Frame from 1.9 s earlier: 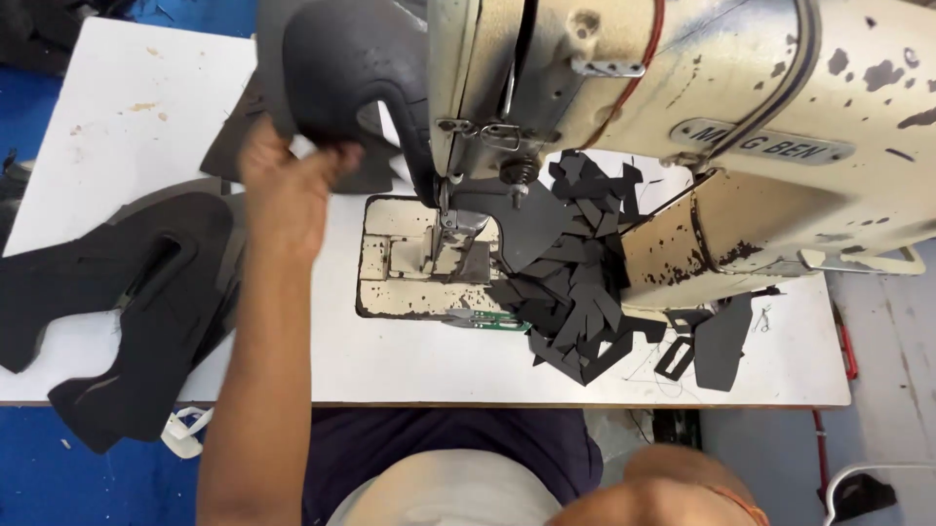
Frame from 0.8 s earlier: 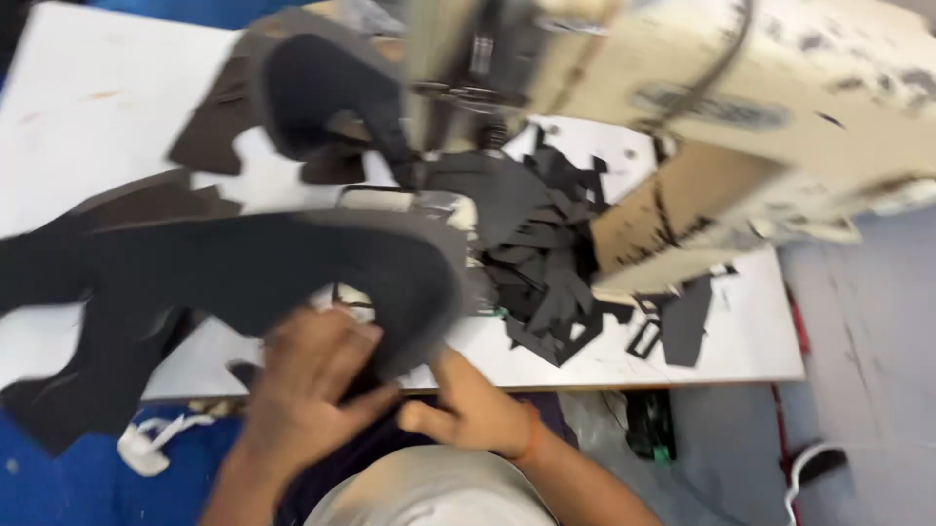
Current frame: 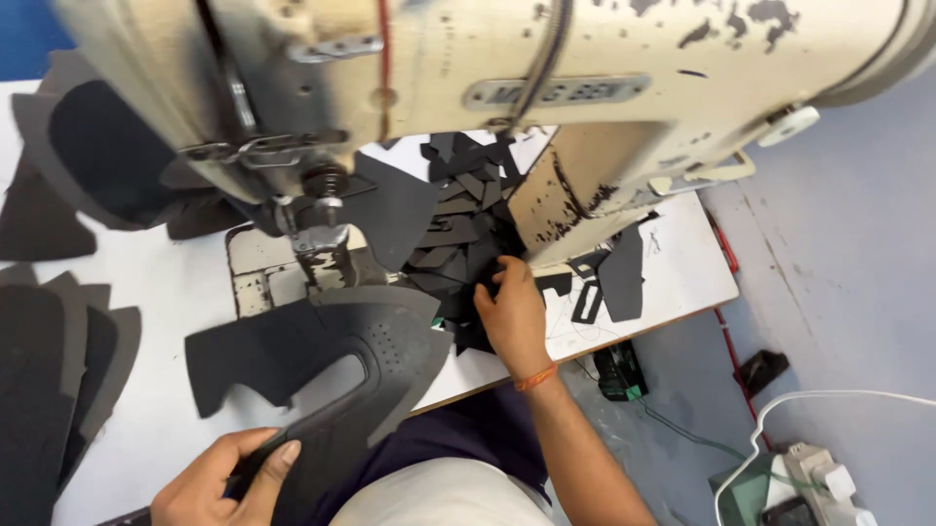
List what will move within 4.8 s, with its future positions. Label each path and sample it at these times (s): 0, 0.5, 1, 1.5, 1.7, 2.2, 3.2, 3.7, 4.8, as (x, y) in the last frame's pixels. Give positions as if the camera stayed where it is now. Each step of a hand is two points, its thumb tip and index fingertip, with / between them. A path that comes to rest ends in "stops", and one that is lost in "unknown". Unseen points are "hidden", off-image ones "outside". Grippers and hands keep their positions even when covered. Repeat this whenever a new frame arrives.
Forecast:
black shoe upper with grey rim: (329, 373) (319, 404) (300, 428) (325, 393) (318, 411) (313, 433) (352, 427) (365, 419) (248, 318)
small black trim strip: (483, 270) (427, 435) (375, 403) (355, 401) (378, 412) (378, 439) (398, 461) (394, 461) hidden
left hand: (293, 442)/(277, 436) (339, 406)/(332, 387) (360, 424)/(355, 391) (365, 423)/(361, 397) (377, 430)/(360, 391) (373, 463)/(378, 434) (401, 457)/(408, 438) (400, 452)/(406, 434) (328, 339)/(327, 327)
right hand: (479, 283)/(501, 262) (458, 404)/(466, 342) (404, 388)/(423, 335) (402, 432)/(396, 386) (410, 424)/(414, 387) (426, 435)/(425, 419) (442, 436)/(435, 419) (438, 447)/(432, 420) (364, 346)/(362, 321)

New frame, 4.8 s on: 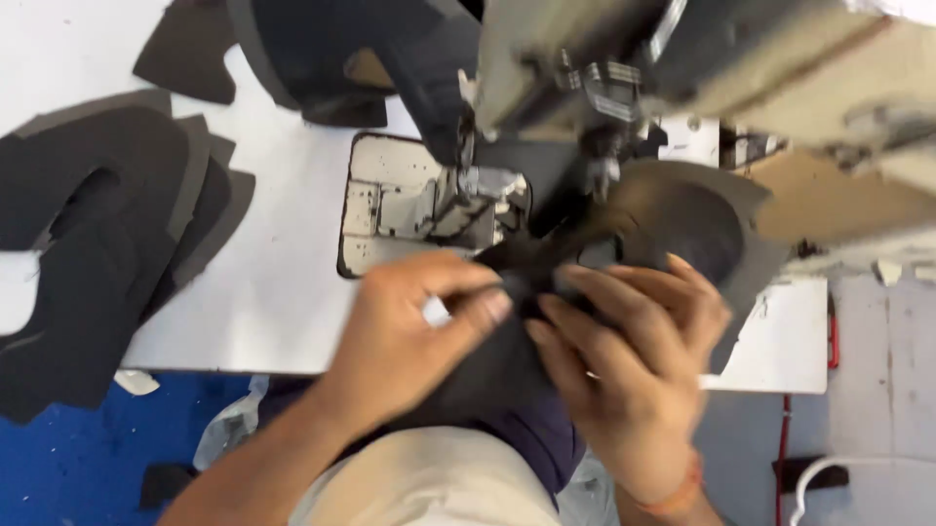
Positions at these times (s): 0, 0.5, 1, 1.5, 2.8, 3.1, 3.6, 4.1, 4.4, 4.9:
black shoe upper with grey rim: (358, 51) (358, 51) (358, 51) (358, 51) outside (435, 0) stops
black shoe upper with grey rim: (563, 285) (493, 233) (498, 224) (491, 223) (481, 211) (478, 218) (478, 221) (477, 196) (463, 190) (451, 158)
small black trim strip: hidden (461, 235) (464, 228) (463, 229) (452, 215) (458, 221) (459, 221) (456, 186) (451, 178) hidden
left hand: (502, 303)/(498, 289) (466, 178)/(463, 174) (462, 174)/(464, 167) (463, 183)/(459, 166) (456, 173)/(442, 169) (462, 178)/(451, 174) (463, 179)/(459, 170) (456, 193)/(453, 173) (454, 172)/(459, 149) (461, 149)/(457, 129)
right hand: (541, 324)/(559, 301) (498, 219)/(497, 173) (504, 208)/(497, 167) (828, 248)/(853, 263) (610, 81)/(631, 23) (505, 254)/(516, 217) (467, 240)/(495, 199) (486, 219)/(498, 171) (488, 207)/(500, 159) (496, 171)/(500, 155)

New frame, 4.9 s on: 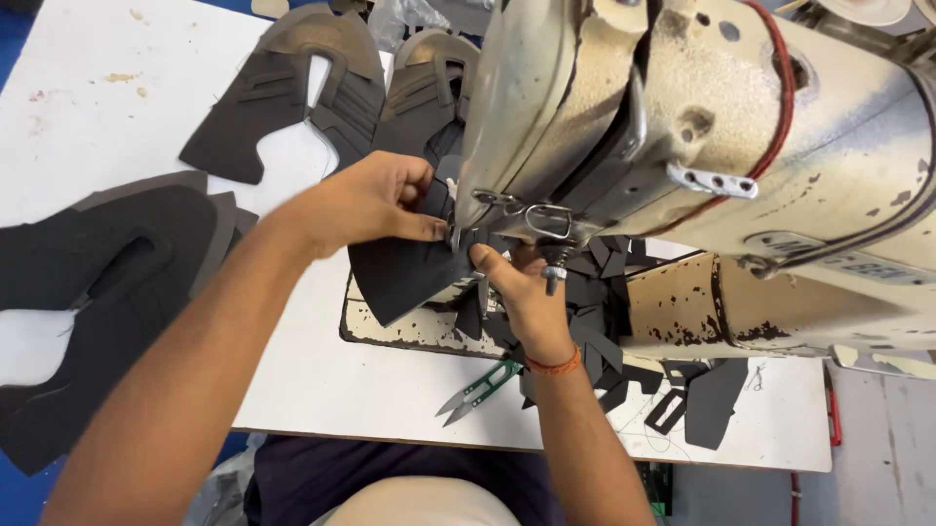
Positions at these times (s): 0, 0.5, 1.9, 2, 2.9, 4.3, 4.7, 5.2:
black shoe upper with grey rim: (439, 241) (448, 234) (401, 316) (399, 333) (417, 314) (416, 285) (417, 277) (414, 270)
left hand: (446, 236)/(444, 217) (453, 250)/(441, 244) (424, 341)/(401, 311) (409, 302)/(377, 257) (441, 265)/(425, 253) (444, 226)/(437, 203) (449, 216)/(443, 193) (453, 203)/(458, 168)
right hand: (480, 252)/(486, 236) (468, 325)/(496, 274) (476, 290)/(477, 254) (478, 289)/(477, 255) (475, 294)/(475, 264) (465, 291)/(476, 238) (474, 280)/(487, 239) (482, 278)/(489, 251)

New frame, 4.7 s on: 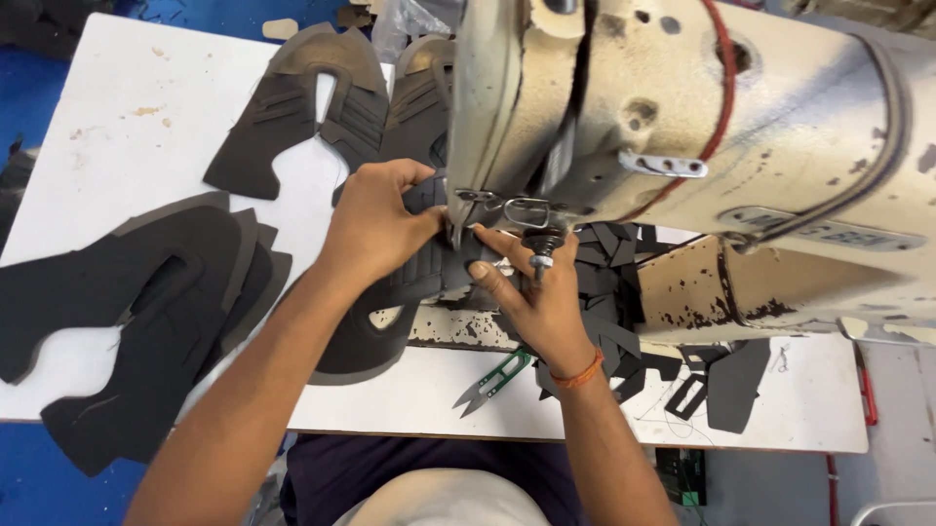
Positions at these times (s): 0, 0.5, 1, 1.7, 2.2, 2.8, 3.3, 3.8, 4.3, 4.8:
black shoe upper with grey rim: (409, 270) (408, 268) (378, 257) (380, 166) (374, 167) (370, 160) (364, 163) (361, 182) stops
black shoe upper with grey rim: (139, 314) (139, 314) (139, 314) (139, 314) (139, 314) (139, 314) (139, 314) (102, 345) (392, 423) (400, 392)
green thread snips: (493, 381) (493, 381) (493, 381) (493, 381) (493, 381) (493, 381) (475, 389) (482, 381) (507, 381) (538, 381)
left hand: (444, 211)/(437, 189) (446, 198)/(450, 163) (470, 310)/(464, 302) (435, 206)/(440, 195) (438, 198)/(443, 180) (418, 205)/(421, 227) (345, 206)/(335, 190) (229, 313)/(162, 285) (444, 480)/(451, 461) (342, 432)/(337, 425)
right hand: (470, 273)/(482, 231) (477, 269)/(483, 242) (477, 277)/(476, 240) (505, 284)/(469, 251) (834, 294)/(854, 306) (795, 353)/(834, 354) (481, 409)/(475, 386) (485, 399)/(490, 378) (456, 457)/(453, 410) (473, 439)/(476, 423)

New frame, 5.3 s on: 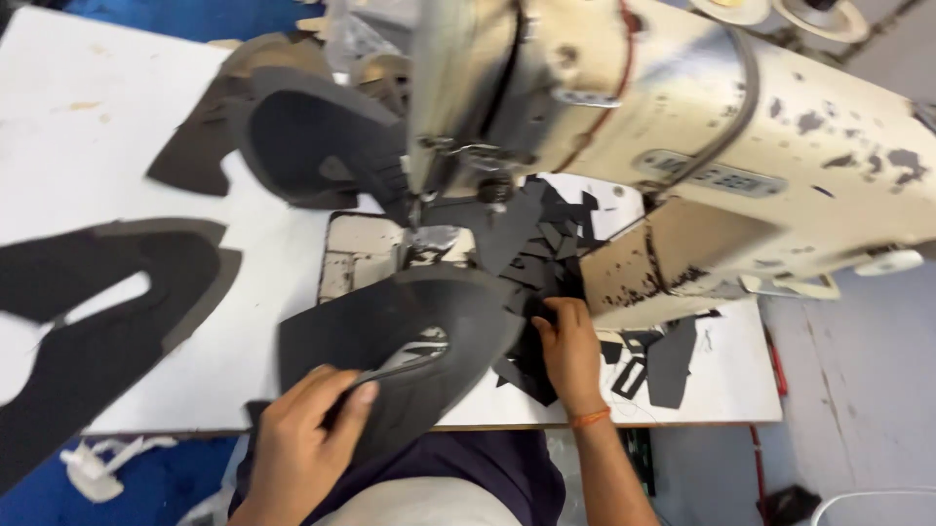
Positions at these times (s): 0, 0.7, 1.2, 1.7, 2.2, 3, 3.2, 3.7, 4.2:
black shoe upper with grey rim: (395, 358) (463, 332) (463, 356) (474, 373) (466, 386) (493, 376) (493, 379) (499, 373) (489, 380)
small black trim strip: (541, 310) (462, 372) (462, 370) (475, 386) (471, 414) (475, 425) (475, 422) (478, 415) (470, 421)
left hand: (368, 383)/(355, 375) (445, 372)/(446, 355) (454, 388)/(459, 358) (466, 402)/(464, 374) (466, 428)/(470, 407) (484, 429)/(488, 405) (479, 418)/(480, 407) stops
right hand: (540, 318)/(550, 302) (465, 399)/(476, 364) (487, 387)/(494, 341) (483, 411)/(491, 378) (505, 421)/(514, 399) (508, 422)/(515, 397) (521, 420)/(518, 377) (515, 426)/(514, 381) (509, 418)/(512, 404)

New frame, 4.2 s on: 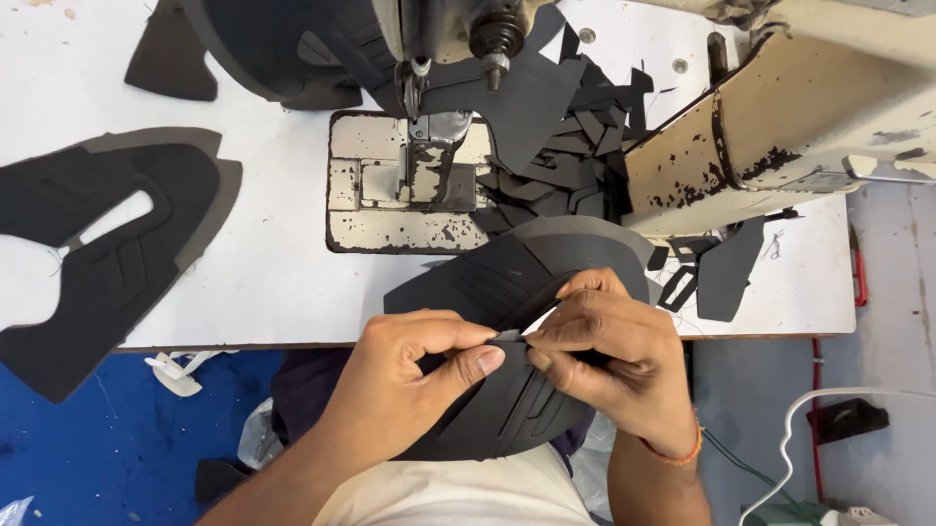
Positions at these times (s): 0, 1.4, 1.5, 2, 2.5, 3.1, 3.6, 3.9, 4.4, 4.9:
black shoe upper with grey rim: (307, 41) (307, 41) (307, 41) (307, 41) (307, 41) (307, 41) (327, 34) outside stops
black shoe upper with grey rim: (512, 321) (461, 179) (464, 181) (456, 178) (449, 181) (452, 169) (430, 186) (431, 166) (442, 162) (433, 156)
small black trim strip: (490, 365) (421, 185) (420, 184) (418, 179) (415, 182) (420, 180) (402, 191) (407, 180) (416, 175) (405, 171)
left hand: (499, 356)/(497, 344) (426, 135)/(419, 134) (427, 137)/(421, 138) (420, 130)/(421, 131) (412, 127)/(416, 121) (419, 137)/(418, 121) (411, 147)/(406, 128) (404, 135)/(400, 121) (416, 137)/(407, 135) (408, 129)/(407, 121)
right hand: (536, 362)/(541, 348) (453, 153)/(441, 110) (455, 152)/(441, 113) (455, 149)/(443, 111) (456, 146)/(441, 107) (814, 137)/(863, 143) (398, 64)/(345, 38) (513, 17)/(525, 7) (439, 194)/(452, 155) (418, 189)/(443, 149)

